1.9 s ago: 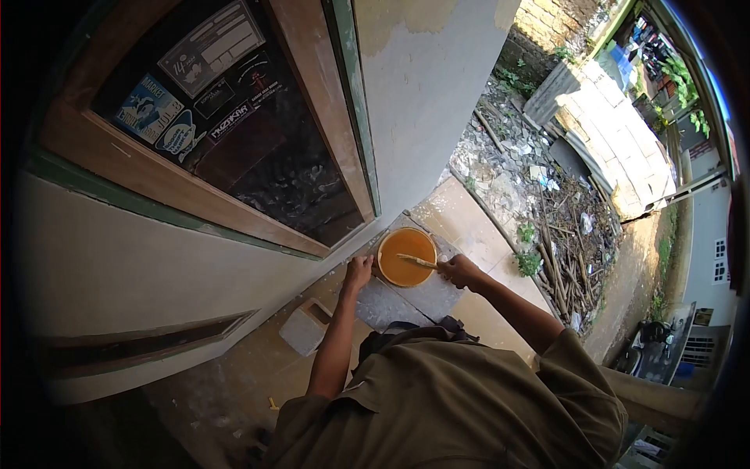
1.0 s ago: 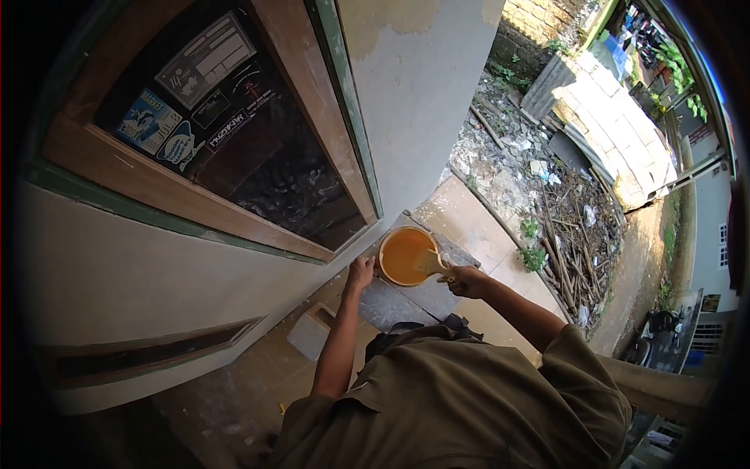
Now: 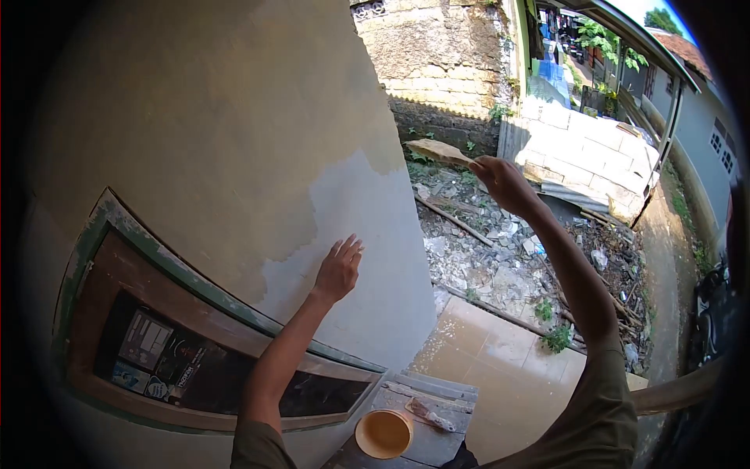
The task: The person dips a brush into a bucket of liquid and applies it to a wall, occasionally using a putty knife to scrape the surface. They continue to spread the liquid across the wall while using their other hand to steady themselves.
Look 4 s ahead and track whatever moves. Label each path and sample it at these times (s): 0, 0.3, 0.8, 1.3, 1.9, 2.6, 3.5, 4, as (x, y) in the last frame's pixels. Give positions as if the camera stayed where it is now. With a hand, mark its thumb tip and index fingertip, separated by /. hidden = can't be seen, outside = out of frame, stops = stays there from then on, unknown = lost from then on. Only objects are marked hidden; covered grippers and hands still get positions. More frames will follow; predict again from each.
wide paint brush with a pale handle: (451, 155) (401, 38) (381, 51) (387, 52) (393, 54) (384, 37) outside (381, 32)
left hand: (355, 265)/(358, 251) (356, 237)/(359, 223) stops
right hand: (473, 166)/(481, 176) (421, 43)/(424, 45) (402, 59)/(403, 58) (397, 14)/(400, 17) (412, 58)/(414, 56) (402, 45)/(407, 51) outside/(390, 7) (396, 45)/(399, 49)

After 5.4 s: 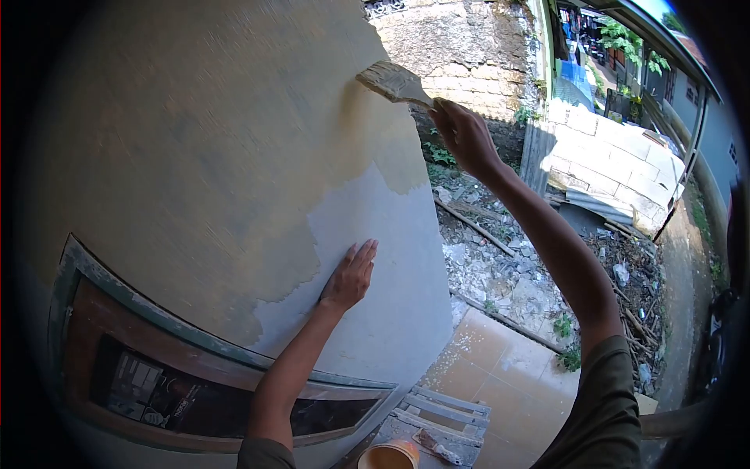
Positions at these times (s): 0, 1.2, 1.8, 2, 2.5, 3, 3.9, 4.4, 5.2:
wide paint brush with a pale handle: (408, 91) (439, 120) (456, 174) (467, 278) outside (395, 459) outside stops
left hand: (370, 269)/(371, 251) (371, 269)/(372, 250) (373, 292)/(378, 274) (364, 365)/(367, 352) outside/(345, 463) outside/(354, 468) outside/(352, 468) outside/(353, 467) outside/(347, 465)
right hand: (432, 115)/(435, 112) (455, 133)/(459, 134) (472, 189)/(480, 192) (485, 296)/(494, 296) outside (398, 465)/(401, 464) outside outside outside

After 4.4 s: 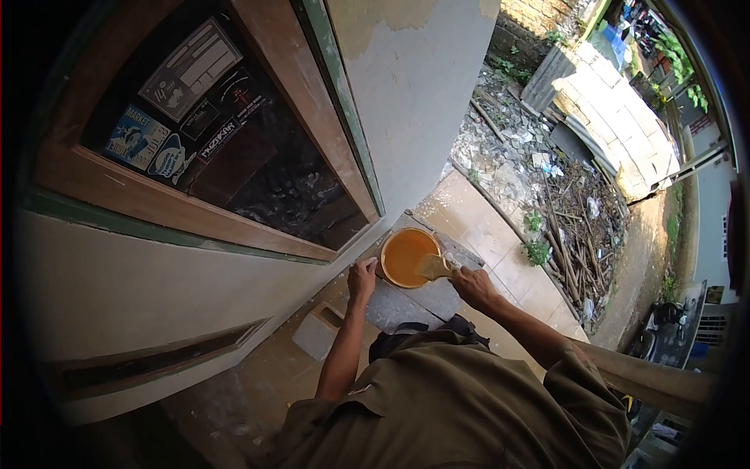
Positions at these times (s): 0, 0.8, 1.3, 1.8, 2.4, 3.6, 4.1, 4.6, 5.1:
wide paint brush with a pale handle: (441, 269) (447, 262) (540, 89) outside outside outside outside outside outside
left hand: (376, 260)/(373, 259) (372, 256)/(369, 254) (438, 117)/(436, 105) (444, 63)/(452, 57) (439, 62)/(446, 55) (444, 53)/(451, 44) stops
right hand: (450, 282)/(458, 277) (462, 274)/(468, 273) (553, 112)/(553, 115) outside outside outside outside (513, 3)/(516, 1) outside

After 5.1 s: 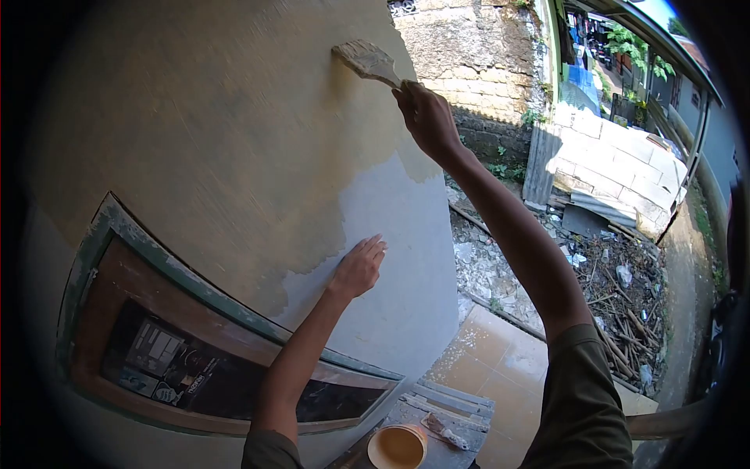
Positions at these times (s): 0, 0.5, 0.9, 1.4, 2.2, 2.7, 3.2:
wide paint brush with a pale handle: (377, 68) (371, 82) (392, 163) (376, 116) (406, 205) (437, 385) (407, 450)
left hand: (376, 263)/(383, 250) (377, 265)/(383, 251) (376, 265)/(382, 252) (376, 265)/(382, 253) (375, 283)/(381, 268) (321, 451)/(319, 443) (370, 455)/(364, 450)
right hand: (397, 96)/(407, 99) (399, 116)/(406, 115) (413, 185)/(417, 178) (398, 149)/(404, 144) (424, 235)/(429, 228) (450, 399)/(454, 397) (430, 454)/(429, 446)

